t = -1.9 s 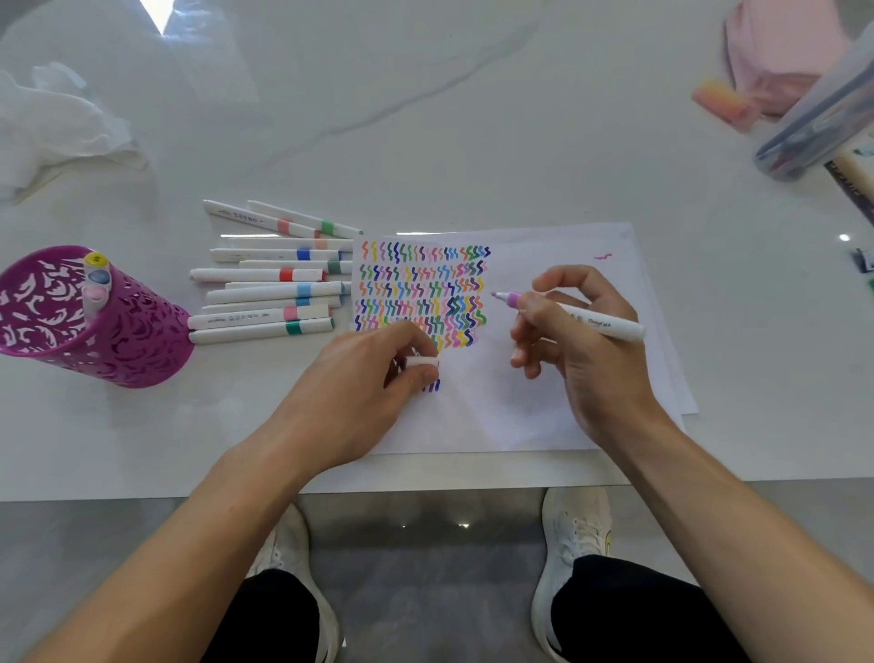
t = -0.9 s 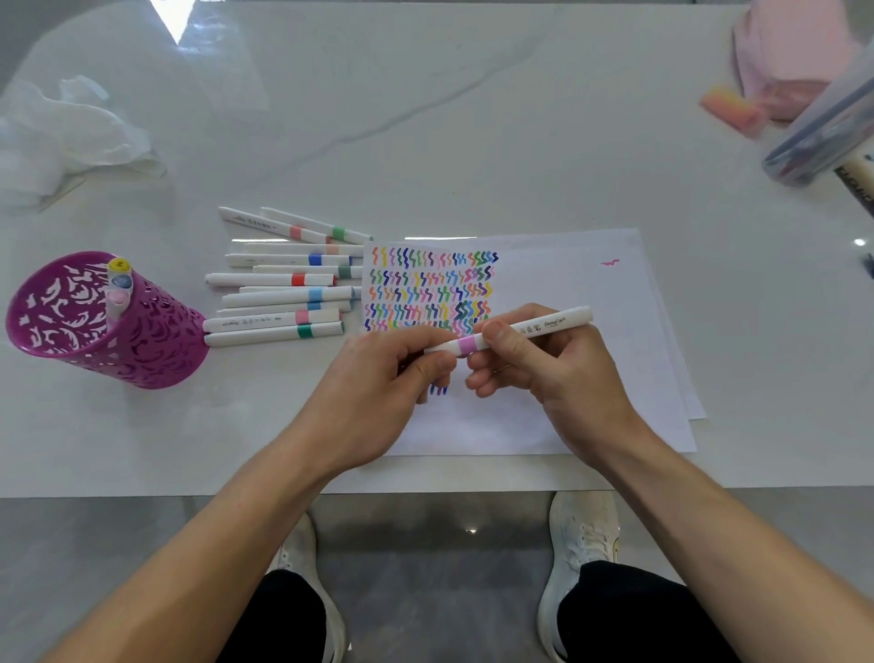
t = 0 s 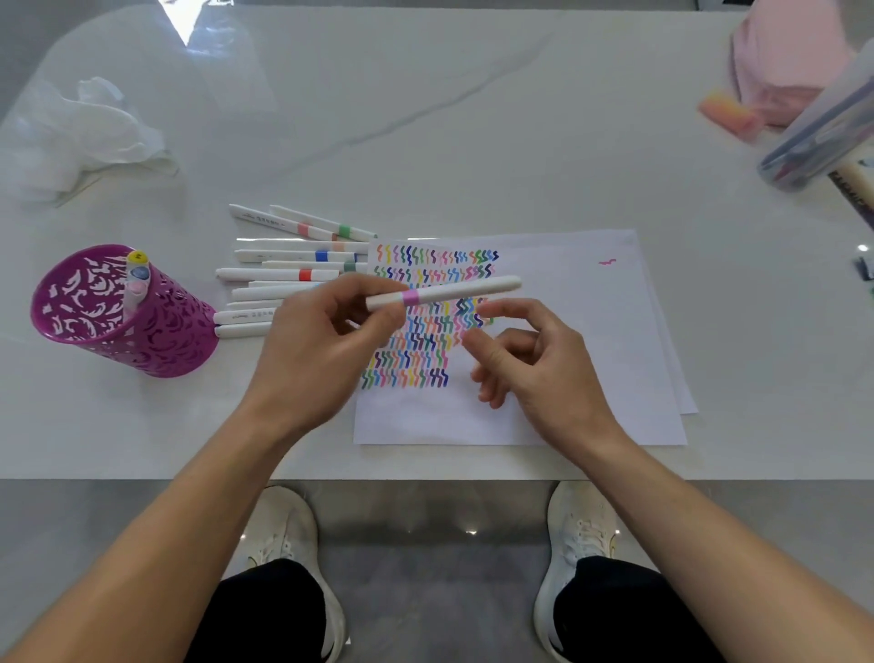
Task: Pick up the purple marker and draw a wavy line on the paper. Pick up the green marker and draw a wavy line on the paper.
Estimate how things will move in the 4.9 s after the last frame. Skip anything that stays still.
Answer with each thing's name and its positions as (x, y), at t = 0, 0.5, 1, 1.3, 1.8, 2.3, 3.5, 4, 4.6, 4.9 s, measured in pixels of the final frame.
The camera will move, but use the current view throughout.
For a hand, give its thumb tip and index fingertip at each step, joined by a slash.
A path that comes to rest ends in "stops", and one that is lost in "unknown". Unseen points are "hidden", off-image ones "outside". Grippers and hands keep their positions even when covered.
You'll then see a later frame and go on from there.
white marker with purple band: (444, 291) (314, 271) outside (21, 256) (124, 301) hidden (125, 300) stops
white marker with green band: (246, 331) (246, 331) (246, 331) (246, 331) (246, 331) (246, 331) (295, 315) (409, 309) (481, 362) (484, 365)
white cap of purple marker: (384, 301) (283, 249) outside outside (121, 296) hidden (123, 296) stops
white cap of green marker: (333, 322) (333, 322) (333, 322) (333, 322) (333, 322) (333, 322) (372, 305) (386, 287) (445, 359) hidden
left hand: (398, 306)/(408, 290) (303, 250)/(298, 235) outside outside/(17, 219) (125, 305)/(126, 267) (230, 303)/(215, 249) (359, 321)/(366, 296) (401, 301)/(380, 273) (458, 351)/(461, 367) (457, 343)/(465, 364)
right hand: (470, 333)/(480, 315) (484, 339)/(485, 332) (479, 345)/(476, 339) (479, 345)/(476, 339) (478, 347)/(473, 340) (478, 347)/(472, 337) (486, 343)/(479, 336) (455, 351)/(478, 293) (460, 371)/(465, 352) (465, 362)/(462, 356)

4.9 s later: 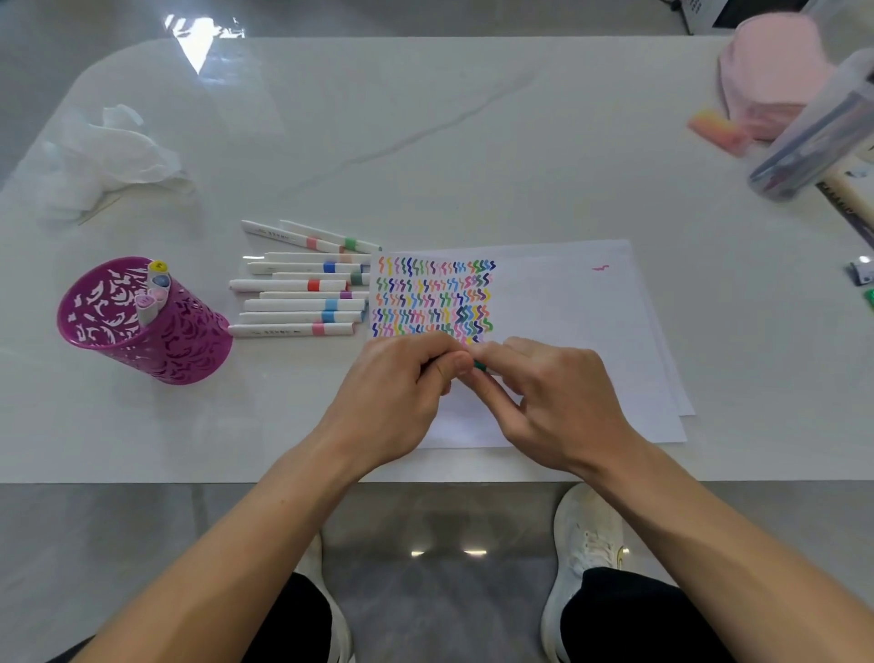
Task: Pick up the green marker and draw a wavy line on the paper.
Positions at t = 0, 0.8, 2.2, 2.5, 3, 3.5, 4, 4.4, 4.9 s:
white marker with green band: (486, 368) (511, 364) (545, 349) (541, 350) (544, 353) (584, 330) (539, 332) (532, 325) (517, 326)
white cap of green marker: hidden hidden (436, 367) (436, 364) (435, 364) (432, 361) (439, 340) (446, 343) (450, 343)
left hand: (460, 346)/(468, 367) (447, 332)/(446, 357) (451, 362)/(444, 365) (452, 360)/(445, 364) (451, 360)/(442, 364) (449, 355)/(441, 359) (451, 345)/(450, 334) (453, 347)/(458, 339) (460, 345)/(463, 336)
right hand: (468, 365)/(465, 360) (477, 360)/(494, 325) (508, 335)/(532, 344) (505, 337)/(527, 347) (508, 343)/(537, 352) (565, 290)/(557, 320) (497, 332)/(503, 317) (499, 327)/(492, 329) (498, 330)/(500, 329)

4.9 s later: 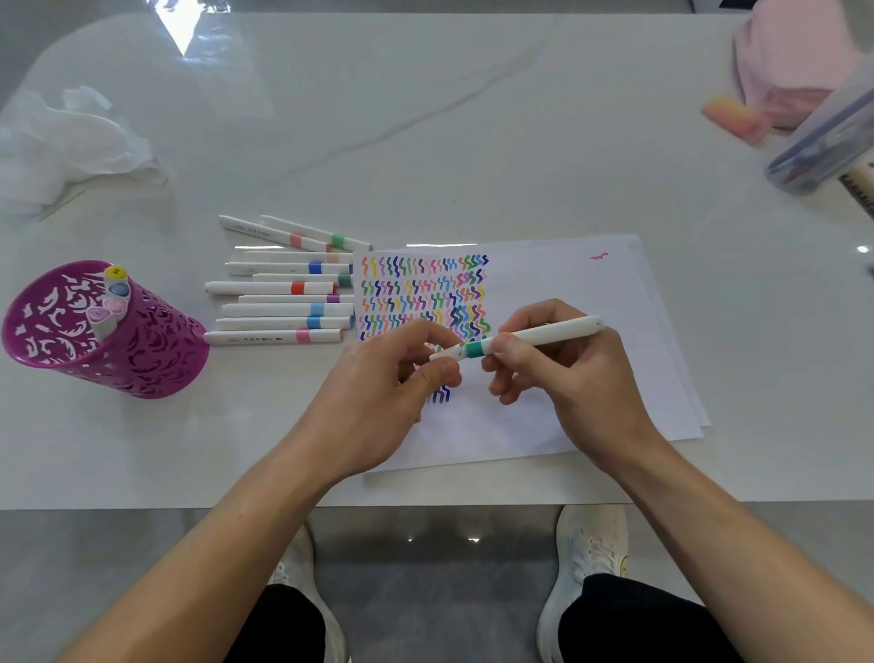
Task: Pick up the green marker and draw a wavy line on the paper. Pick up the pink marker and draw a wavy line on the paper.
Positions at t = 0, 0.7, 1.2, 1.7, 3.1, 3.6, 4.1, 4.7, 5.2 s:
white marker with green band: (522, 340) (523, 344) (457, 313) (364, 315) (86, 328) (83, 334) stops
white marker with pink band: (273, 336) (273, 336) (273, 336) (273, 336) (273, 336) (273, 336) (273, 336) (266, 343) (346, 295)
white cap of green marker: (447, 354) (454, 360) (412, 307) (323, 278) (88, 322) (83, 330) (79, 338) stops
white cap of pink marker: (326, 335) (326, 335) (326, 335) (326, 335) (326, 335) (326, 335) hidden hidden (374, 281)
left hand: (458, 358)/(460, 346) (455, 357)/(458, 376) (419, 319)/(428, 304) (331, 286)/(337, 236) (87, 329)/(87, 279) (214, 330)/(211, 270) (325, 345)/(328, 317) (341, 347)/(330, 330) (349, 287)/(369, 257)
right hand: (500, 341)/(502, 340) (516, 315)/(495, 343) (520, 316)/(512, 315) (518, 358)/(507, 343) (508, 372)/(500, 346) (509, 372)/(499, 345) (508, 368)/(500, 343) (508, 369)/(501, 343) (503, 357)/(499, 327)

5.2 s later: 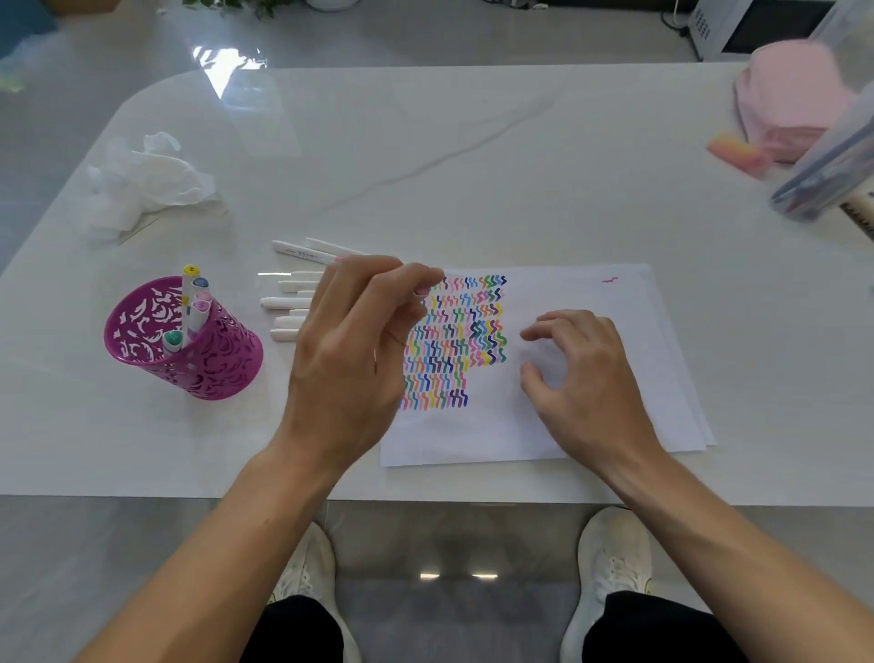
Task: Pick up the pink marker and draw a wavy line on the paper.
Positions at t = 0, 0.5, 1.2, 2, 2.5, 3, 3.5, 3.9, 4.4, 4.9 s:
white marker with pink band: (414, 297) (510, 376) (532, 397) (548, 356) (566, 357) (565, 357) (563, 361) (571, 361) (576, 368) (565, 345)
white cap of pink marker: (421, 293) (464, 362) hidden hidden (458, 374) (458, 375) (455, 377) (455, 378) (463, 377) (467, 360)
left hand: (402, 297)/(419, 271) (482, 366)/(468, 355) (485, 375)/(497, 399) (474, 373)/(470, 381) (476, 370)/(470, 378) (474, 372)/(468, 379) (473, 374)/(467, 379) (473, 372)/(468, 377) (476, 384)/(471, 366) (483, 367)/(482, 351)
right hand: (529, 366)/(525, 339) (481, 380)/(482, 345) (493, 390)/(506, 409) (550, 353)/(523, 341) (527, 348)/(542, 353) (526, 344)/(550, 355) (524, 349)/(548, 360) (529, 349)/(556, 360) (531, 348)/(554, 344) (537, 342)/(525, 343)

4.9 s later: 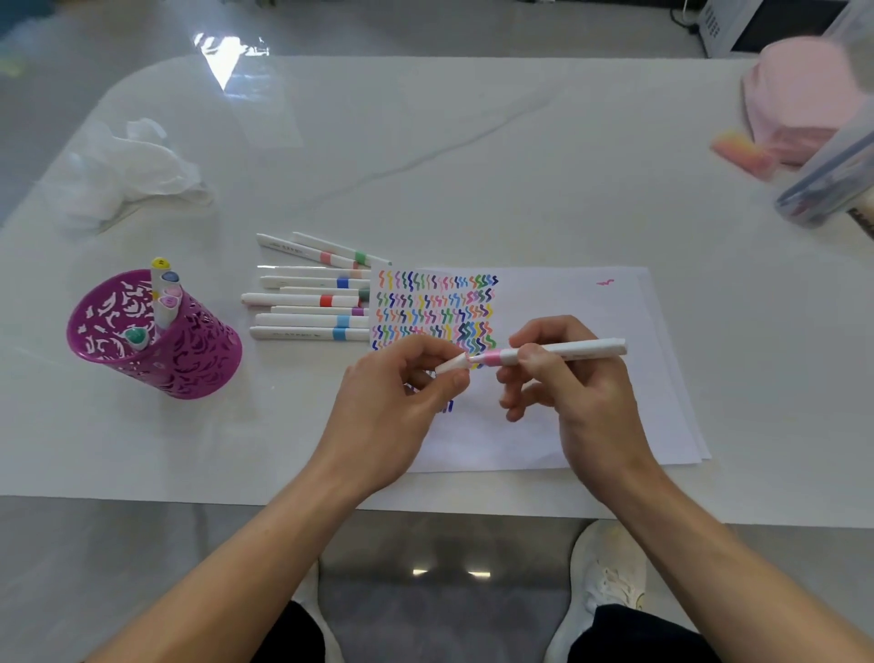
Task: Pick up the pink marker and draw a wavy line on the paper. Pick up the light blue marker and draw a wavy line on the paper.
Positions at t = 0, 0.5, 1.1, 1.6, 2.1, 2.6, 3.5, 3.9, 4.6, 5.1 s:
white marker with pink band: (552, 353) (527, 353) (510, 355) (396, 318) (133, 285) (93, 301) (131, 320) (146, 327) stops
white marker with light blue band: (310, 334) (310, 334) (310, 334) (310, 334) (310, 334) (310, 334) (310, 334) (310, 334) (301, 336) (357, 315)
white cap of pink marker: (452, 364) (456, 367) (441, 365) (355, 305) (67, 259) (66, 282) (125, 314) (146, 325) stops
white cap of light blue marker: (358, 335) (358, 335) (358, 335) (358, 335) (358, 335) (358, 335) (358, 335) hidden hidden (376, 310)
left hand: (467, 372)/(467, 356) (463, 374)/(476, 357) (452, 371)/(463, 360) (372, 311)/(371, 292) (73, 265)/(57, 213) (36, 286)/(61, 253) (235, 337)/(242, 303) (329, 377)/(357, 330) (353, 353)/(352, 341) (363, 320)/(374, 296)
right hand: (524, 348)/(512, 348) (511, 345)/(507, 357) (502, 355)/(491, 358) (491, 371)/(501, 370) (481, 390)/(493, 397) stops

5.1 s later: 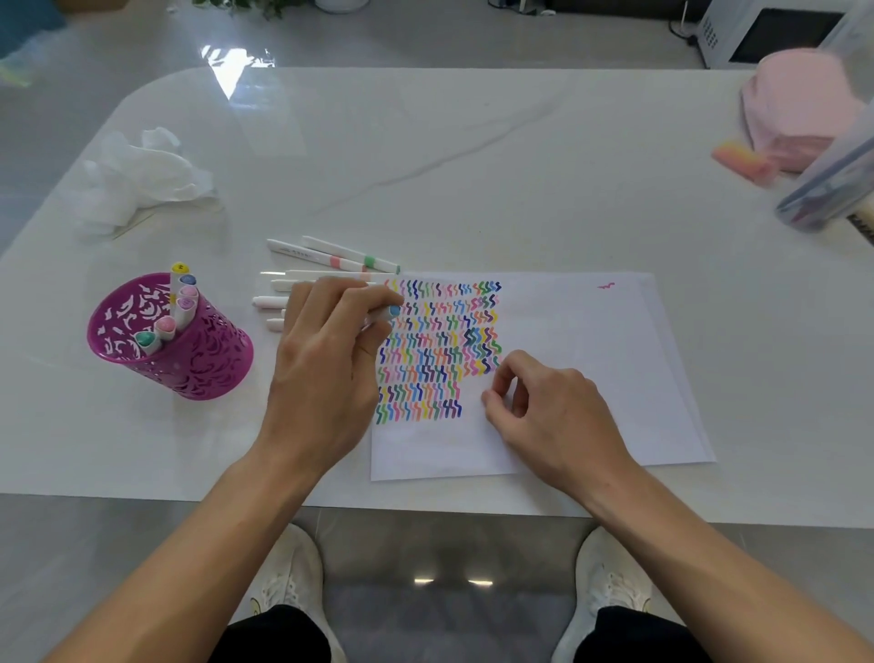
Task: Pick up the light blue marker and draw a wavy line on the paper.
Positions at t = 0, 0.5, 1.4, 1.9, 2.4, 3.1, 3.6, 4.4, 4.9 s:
white marker with light blue band: (369, 317) (428, 332) (499, 422) (506, 440) (530, 385) (543, 383) (510, 397) (511, 396) (547, 372)
white cap of light blue marker: (386, 313) (401, 328) (463, 409) hidden hidden (435, 399) stops
white paper with colorful wavy lines: (529, 372) (529, 372) (529, 372) (529, 372) (529, 372) (529, 372) (529, 372) (529, 372) (508, 366)
left hand: (374, 322)/(385, 299) (422, 334)/(385, 309) (467, 402)/(469, 423) (461, 404)/(461, 445) (435, 378)/(433, 396) (447, 394)/(442, 391) (447, 390)/(438, 391) stops
right hand: (488, 387)/(500, 393) (485, 381)/(499, 366) (474, 416)/(488, 418) (469, 426)/(513, 441) (510, 378)/(520, 356) (508, 357)/(488, 376) (482, 390)/(504, 392) (477, 391)/(505, 398) (529, 326)/(532, 358)

